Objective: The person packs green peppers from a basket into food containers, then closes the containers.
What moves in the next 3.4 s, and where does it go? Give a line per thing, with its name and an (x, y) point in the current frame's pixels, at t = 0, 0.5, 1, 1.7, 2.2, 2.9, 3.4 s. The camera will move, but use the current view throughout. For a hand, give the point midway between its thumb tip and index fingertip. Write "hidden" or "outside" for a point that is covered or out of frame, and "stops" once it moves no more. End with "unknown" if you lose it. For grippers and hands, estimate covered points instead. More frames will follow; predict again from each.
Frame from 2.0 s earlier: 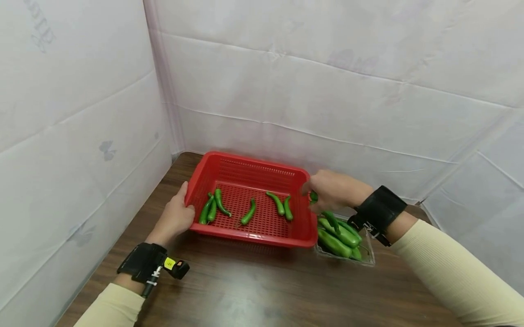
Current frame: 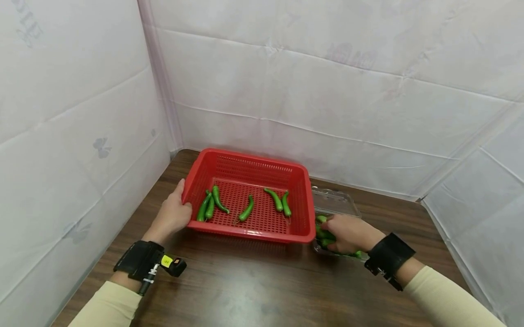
green pepper: (327, 241) (328, 243) (332, 246) (337, 249) stops
right hand: (321, 243) (323, 242) (332, 247) (342, 245) (342, 243) (322, 224) (260, 195)

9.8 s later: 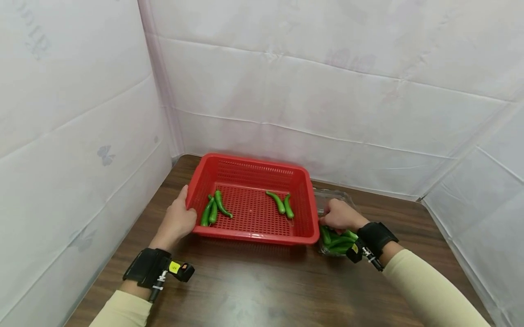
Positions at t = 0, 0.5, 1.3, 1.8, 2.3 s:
right hand: (319, 225) (319, 228) (322, 228) (326, 203) (271, 183)

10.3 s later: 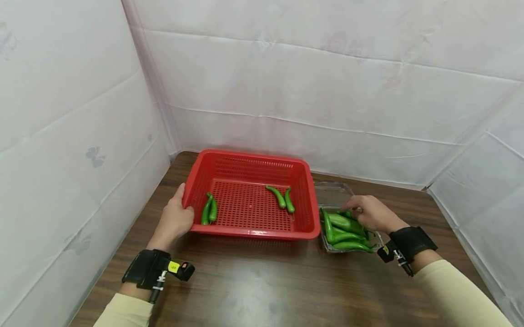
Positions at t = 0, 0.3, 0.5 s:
right hand: (341, 212) (341, 202) (327, 194)

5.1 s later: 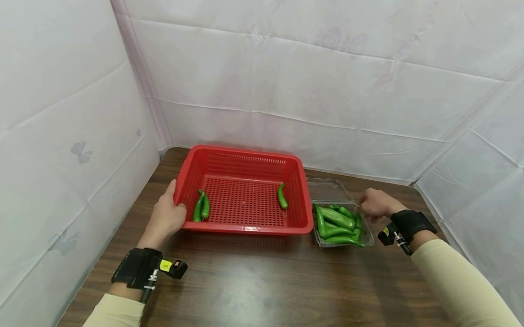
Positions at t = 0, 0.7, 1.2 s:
right hand: (351, 213) (350, 210) (322, 183)

